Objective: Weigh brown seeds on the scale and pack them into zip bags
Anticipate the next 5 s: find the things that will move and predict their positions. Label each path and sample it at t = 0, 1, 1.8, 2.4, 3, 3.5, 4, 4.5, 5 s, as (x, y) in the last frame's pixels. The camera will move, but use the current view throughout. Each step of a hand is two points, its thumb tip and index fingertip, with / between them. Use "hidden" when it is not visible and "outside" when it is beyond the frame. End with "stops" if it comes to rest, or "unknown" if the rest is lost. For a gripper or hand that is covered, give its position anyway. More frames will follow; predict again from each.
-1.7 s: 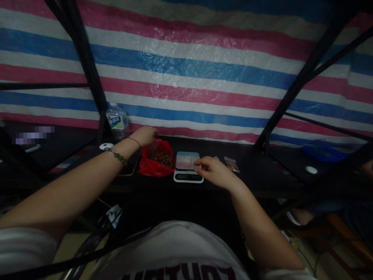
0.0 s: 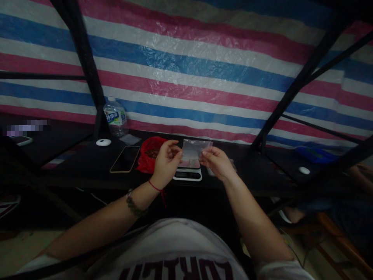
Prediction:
small clear zip bag: (196, 151) (215, 168) hidden hidden hidden hidden hidden hidden hidden
small clear zip bag: (232, 164) (232, 164) hidden hidden hidden hidden hidden (226, 160) (217, 149)
stack of empty zip bags: (211, 170) (211, 170) (221, 160) (217, 160) (223, 162) (222, 155) (220, 157) (214, 172) (214, 170)
left hand: (182, 154)/(178, 145) (213, 163)/(212, 155) (217, 160)/(215, 155) (215, 163)/(207, 149) (217, 162)/(220, 154) (214, 156)/(216, 150) (212, 154)/(215, 151) (218, 167)/(218, 165) (211, 148)/(208, 152)
right hand: (202, 153)/(203, 152) (214, 161)/(211, 160) (225, 162)/(224, 160) (222, 164)/(218, 156) (227, 165)/(224, 162) (226, 155)/(226, 148) (223, 157)/(222, 152) (226, 164)/(229, 159) (217, 158)/(216, 141)

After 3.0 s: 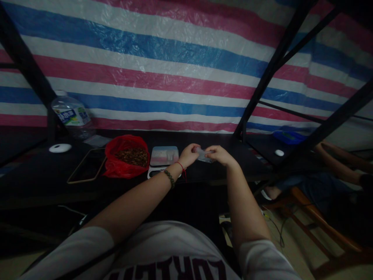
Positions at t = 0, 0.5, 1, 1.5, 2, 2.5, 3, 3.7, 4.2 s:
small clear zip bag: hidden hidden hidden (207, 152) (191, 143) (155, 167) (151, 176) stops
stack of empty zip bags: (203, 155) (201, 148) (200, 150) (196, 166) (187, 168) stops
left hand: (197, 156)/(199, 147) (193, 150)/(195, 143) (191, 148)/(194, 144) (199, 161)/(198, 158) (183, 143)/(182, 147) (148, 167)/(148, 176) (152, 175)/(151, 181) (150, 177)/(148, 186) (150, 179)/(147, 188)
right hand: (206, 157)/(204, 154) (204, 148)/(205, 140) (201, 150)/(201, 144) (207, 156)/(211, 150) (192, 152)/(190, 134) (161, 175)/(147, 161) (148, 180)/(157, 182) (161, 173)/(165, 180) (160, 174)/(152, 177)

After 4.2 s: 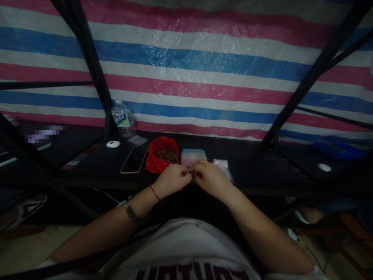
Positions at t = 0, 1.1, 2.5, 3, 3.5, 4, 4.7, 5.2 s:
small clear zip bag: (192, 173) (169, 139) hidden (162, 139) (165, 133) (180, 132) (230, 167) (225, 174)
left hand: (189, 177)/(187, 185) (168, 145)/(166, 140) unknown
right hand: (197, 174)/(190, 175) (215, 152)/(212, 151) (213, 157)/(210, 157) (212, 159)/(209, 159) (211, 161)/(207, 162) (205, 157)/(205, 147) (230, 156)/(229, 157) (222, 170)/(219, 166)

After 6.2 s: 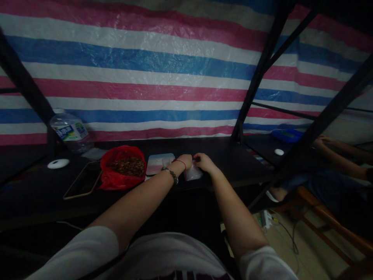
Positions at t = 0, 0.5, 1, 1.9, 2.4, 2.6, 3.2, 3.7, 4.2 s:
stack of empty zip bags: (193, 172) (200, 160) (200, 161) (200, 161) (201, 160) (198, 157) (174, 157) (156, 169) (177, 166)
left hand: (196, 164)/(194, 163) (195, 157)/(195, 154) (195, 162)/(191, 153) (195, 165)/(193, 155) (195, 163)/(196, 156) (192, 160)/(194, 155) (170, 159)/(170, 157) (152, 166)/(152, 168) (172, 170)/(170, 172)
right hand: (196, 164)/(193, 160) (202, 161)/(202, 160) (201, 163)/(200, 153) (204, 163)/(202, 160) (202, 161)/(201, 160) (201, 157)/(199, 153) (178, 163)/(175, 155) (158, 170)/(161, 168) (180, 167)/(182, 167)

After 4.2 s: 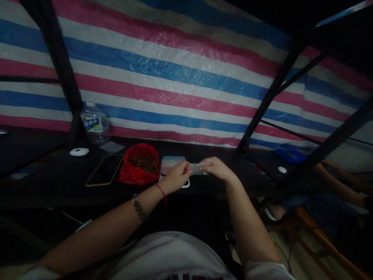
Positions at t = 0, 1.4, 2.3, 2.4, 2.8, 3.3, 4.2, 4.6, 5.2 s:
stack of empty zip bags: (198, 169) (209, 166) (184, 186) (181, 187) (177, 192) (177, 192) (177, 189) (177, 186) (198, 158)
left hand: (191, 171)/(189, 174) (205, 167)/(205, 166) (183, 173)/(180, 178) (181, 172)/(175, 181) (180, 176)/(173, 184) (180, 175)/(176, 184) (178, 171)/(171, 184) (176, 168)/(168, 181) (164, 159)/(163, 165)
right hand: (199, 170)/(198, 171) (213, 168)/(212, 166) (182, 169)/(192, 178) (181, 168)/(190, 178) (178, 173)/(177, 182) (180, 172)/(182, 183) (183, 168)/(188, 181) (185, 166)/(189, 179) (200, 154)/(197, 155)

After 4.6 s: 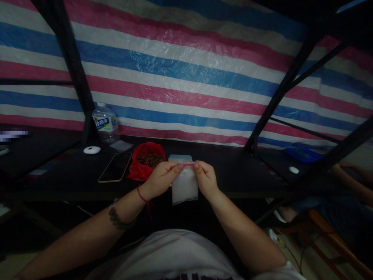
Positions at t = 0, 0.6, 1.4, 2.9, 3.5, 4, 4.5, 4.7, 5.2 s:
stack of empty zip bags: (185, 184) (205, 157) (216, 169) stops
small clear plastic cup: hidden (186, 164) (186, 164) (186, 164) (187, 162) (186, 162) (171, 160) (161, 159) (154, 161)
left hand: (184, 166)/(176, 179) (172, 157)/(171, 163) (151, 165)/(150, 166) (153, 177)/(152, 183) (159, 164)/(154, 159) (159, 159)/(154, 161) (156, 151)/(154, 155) (150, 143)/(151, 149) (140, 140)/(144, 145)
right hand: (193, 164)/(197, 177) (207, 152)/(204, 153) (192, 155)/(189, 157) (182, 156)/(187, 148) (183, 164)/(183, 158) (182, 165)/(183, 157) (167, 166)/(166, 155) (156, 165)/(157, 155) (148, 166)/(152, 158)

